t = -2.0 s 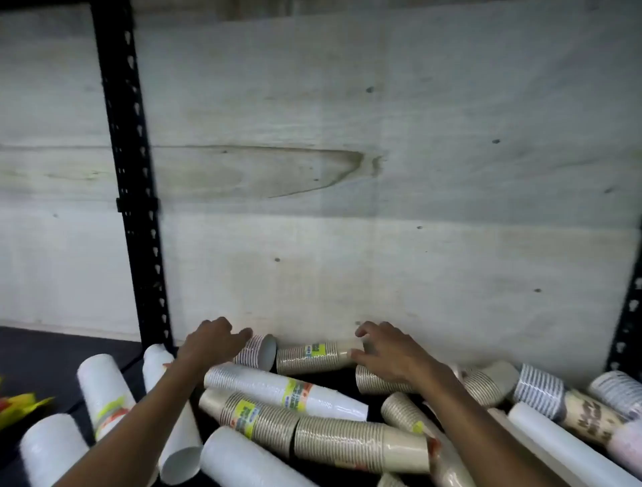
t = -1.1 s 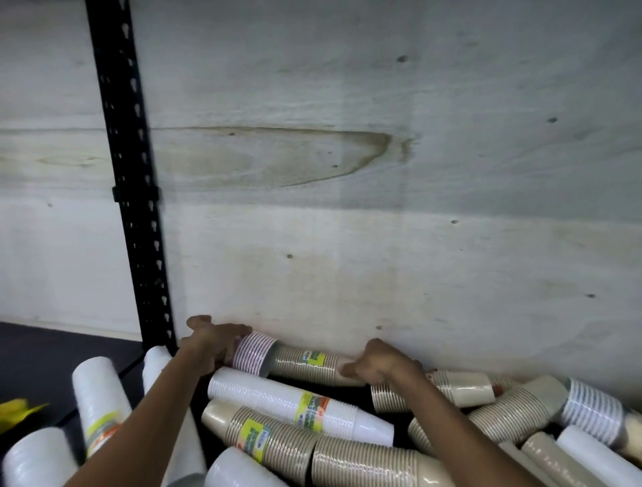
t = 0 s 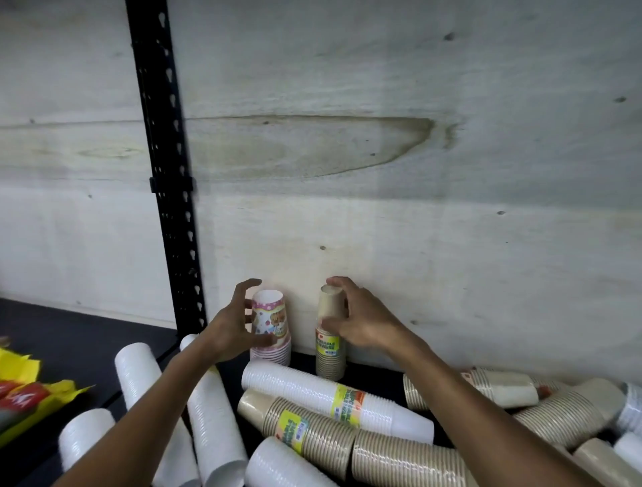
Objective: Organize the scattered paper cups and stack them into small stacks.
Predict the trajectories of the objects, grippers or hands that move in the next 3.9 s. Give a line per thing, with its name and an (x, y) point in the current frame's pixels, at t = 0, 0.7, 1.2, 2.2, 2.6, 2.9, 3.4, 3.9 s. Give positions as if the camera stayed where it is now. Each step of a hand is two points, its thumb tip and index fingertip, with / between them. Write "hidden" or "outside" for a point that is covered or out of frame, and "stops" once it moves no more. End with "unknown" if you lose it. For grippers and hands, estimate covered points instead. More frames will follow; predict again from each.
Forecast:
small beige paper cup stack: (331, 333) (327, 320) stops
small beige paper cup stack: (483, 388) (483, 388) (483, 388) (456, 363) (392, 349) (382, 350) (376, 347) (368, 342)
small beige paper cup stack: (565, 417) (565, 417) (565, 417) (554, 409) (522, 392) (459, 349) (446, 355) (413, 346)
left hand: (273, 342)/(263, 286) (258, 334)/(246, 276) (385, 328)/(373, 302) (469, 378)/(456, 329) (406, 347)/(379, 315) (398, 331)/(373, 297) (387, 323)/(374, 283) (374, 322)/(372, 282)
right hand: (322, 321)/(327, 281) (316, 315)/(329, 271) (455, 343)/(463, 330) (531, 360)/(562, 359) (496, 347)/(499, 333) (437, 313)/(457, 294) (424, 338)/(434, 315) (403, 350)/(412, 318)

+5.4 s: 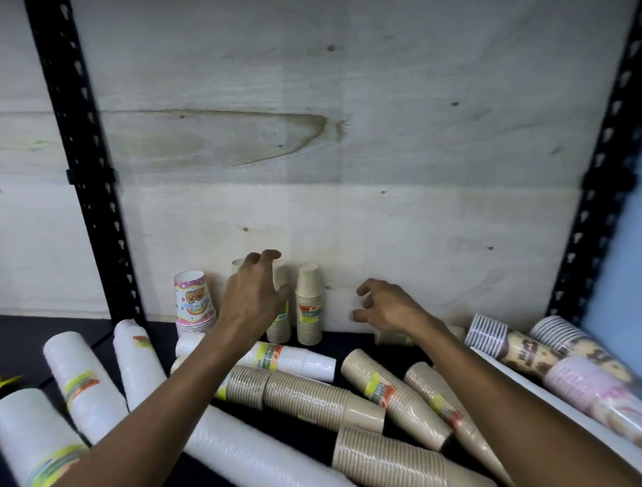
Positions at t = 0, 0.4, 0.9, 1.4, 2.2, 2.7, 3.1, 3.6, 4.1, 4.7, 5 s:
small beige paper cup stack: (409, 337) (409, 337) (435, 333) (407, 310) (366, 311) (349, 305) stops
brown patterned paper cup stack: (512, 346) (512, 346) (521, 336) (502, 321) (428, 317) (405, 315) (414, 311) stops
tall white cup stack: (567, 412) (567, 412) (567, 412) (567, 412) (567, 412) (567, 412) (567, 412) (567, 412) outside outside (609, 358)
brown patterned paper cup stack: (580, 347) (580, 347) (580, 347) (580, 347) (580, 347) (580, 347) (580, 347) (555, 341) (564, 342) (577, 344) (574, 311)
left hand: (290, 282)/(276, 248) (376, 298)/(362, 278) (427, 345)/(426, 312) (406, 326)/(392, 298) (375, 338)/(351, 317) (359, 330)/(340, 325) (358, 320)/(338, 323) (455, 336)/(430, 329) (561, 427)/(560, 388) (550, 412)/(560, 378) (523, 369)/(523, 335)
right hand: (347, 316)/(358, 293) (429, 324)/(435, 304) (530, 374)/(515, 345) (508, 340)/(492, 301) (417, 331)/(425, 298) (396, 333)/(400, 303) (415, 330)/(424, 299) (529, 334)/(546, 327) (567, 348)/(587, 342) (559, 338)/(584, 328) (557, 298)/(575, 303)

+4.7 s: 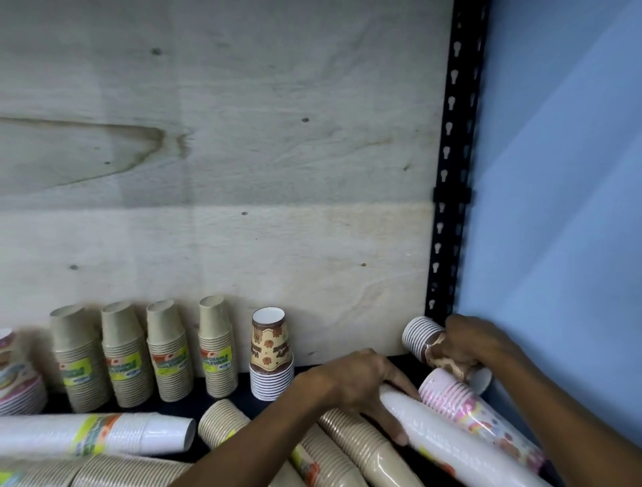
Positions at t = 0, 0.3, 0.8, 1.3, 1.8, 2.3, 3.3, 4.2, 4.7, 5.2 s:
tall white cup stack: (463, 442) (431, 383) (377, 334) (336, 312) (327, 310) (334, 307) (326, 305) stops
brown patterned paper cup stack: (444, 350) (437, 320) (462, 311) (410, 331) (376, 347) (374, 344) (368, 342) stops
pink cartoon paper cup stack: (481, 419) (481, 419) (481, 419) (481, 419) (481, 419) (481, 419) (481, 419) (486, 448) (436, 365) (417, 349)
left hand: (408, 438)/(420, 395) (381, 395)/(385, 355) (360, 367)/(358, 327) (350, 334)/(329, 315) (340, 349)/(319, 317) (348, 347)/(328, 320) (332, 355)/(314, 325) (360, 429)/(333, 390) (364, 427)/(343, 394) (351, 428)/(338, 388)
right hand: (427, 348)/(449, 334) (420, 309)/(438, 311) (431, 299)/(463, 306) (395, 326)/(417, 293) (360, 350)/(375, 302) (371, 344)/(377, 297) (370, 343)/(369, 300) (504, 478)/(516, 436) (435, 341)/(451, 329) (410, 319)/(427, 297)

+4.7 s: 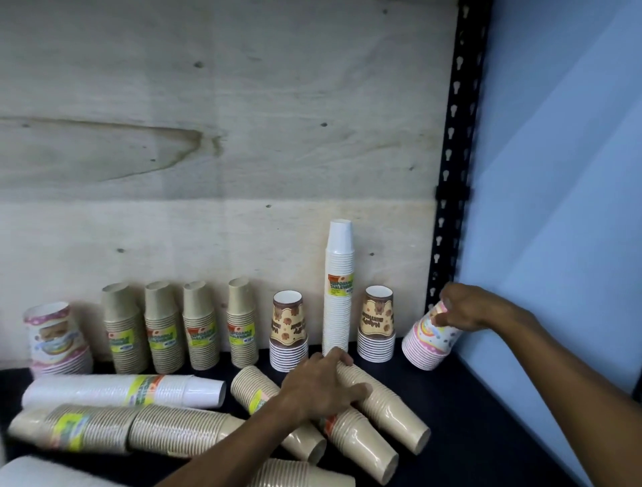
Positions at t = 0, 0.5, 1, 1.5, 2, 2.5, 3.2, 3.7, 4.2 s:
pink cartoon paper cup stack: (433, 334) (418, 322) (415, 313) stops
beige paper cup stack: (386, 407) (386, 407) (379, 413) (398, 384) (438, 336) (429, 339) (433, 336) stops
beige paper cup stack: (353, 437) (353, 437) (349, 430) (355, 420) (361, 347) (359, 346) (392, 340) (401, 339) (395, 337)
left hand: (372, 387)/(353, 363) (361, 387)/(348, 358) (362, 467)/(354, 398) (345, 440)/(363, 386) (379, 352)/(351, 328) (366, 386)/(350, 334) (400, 380)/(381, 338) (408, 380)/(388, 338) (372, 376)/(355, 354)
right hand: (434, 320)/(448, 311) (412, 302)/(428, 284) (360, 394)/(380, 407) (393, 374)/(399, 372) (425, 301)/(451, 305) (417, 351)/(428, 324) (415, 381)/(435, 351) (422, 383)/(435, 356) (434, 411)/(454, 405)

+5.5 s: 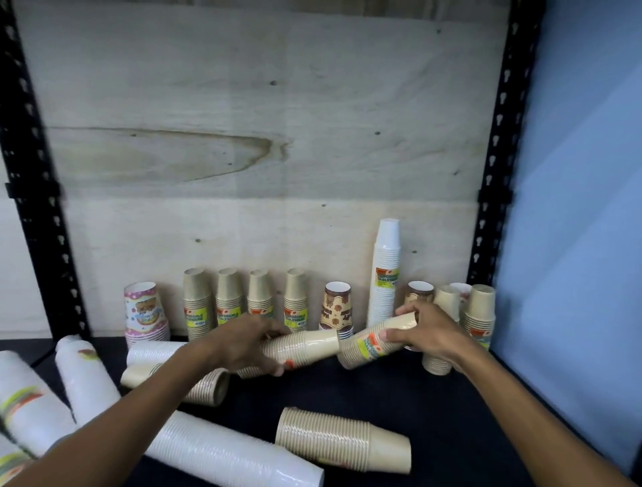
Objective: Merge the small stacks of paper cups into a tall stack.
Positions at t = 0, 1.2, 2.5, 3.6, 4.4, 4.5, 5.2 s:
beige paper cup stack: (377, 341) (406, 327) (346, 310) stops
beige paper cup stack: (291, 352) (360, 333) stops
wide beige paper cup stack: (343, 442) (343, 442) (342, 431) (429, 356) (421, 351) stops
tall white cup stack: (160, 352) (160, 352) (208, 360) (252, 340) (278, 304) (274, 304) (302, 305)
left hand: (285, 368)/(295, 327) (369, 365)/(353, 326) (273, 362)/(268, 331) (294, 358)/(302, 313) (301, 276)/(287, 251) (298, 270)/(280, 245) (314, 286)/(298, 252)
right hand: (380, 339)/(395, 317) (392, 359)/(407, 327) (360, 450)/(355, 409) (424, 350)/(424, 314) (376, 284)/(382, 268) (335, 310)/(344, 290) (286, 360)/(310, 333)

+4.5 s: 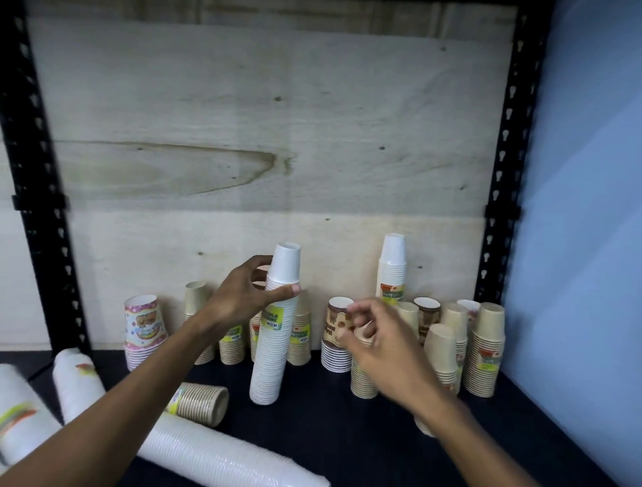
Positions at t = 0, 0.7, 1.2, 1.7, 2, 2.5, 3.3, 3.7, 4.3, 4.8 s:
tall white cup stack: (275, 323) (304, 324) (315, 318) stops
tall white cup stack: (221, 457) (221, 457) (221, 457) (221, 457) (218, 463) (284, 410) (220, 353) (228, 350) (254, 326) (261, 322)
beige paper cup stack: (193, 402) (193, 402) (193, 402) (193, 402) (169, 403) (171, 393) (164, 367) (179, 362) (203, 355) (213, 349)
left hand: (300, 287)/(282, 261) (316, 304)/(300, 267) (322, 305)/(310, 264) (221, 376)/(222, 354) (187, 411)/(203, 383) (156, 401)/(166, 376) (179, 365)/(180, 326) (188, 389)/(194, 334) (205, 397)/(212, 348) (222, 391)/(219, 348)
right hand: (337, 330)/(346, 309) (286, 380)/(311, 352) (299, 371)/(323, 347) (266, 444)/(286, 412) outside/(266, 452) (338, 412)/(345, 368) (196, 291)/(244, 278) (196, 394)/(239, 347) (234, 385)/(267, 360) (251, 378)/(279, 352)

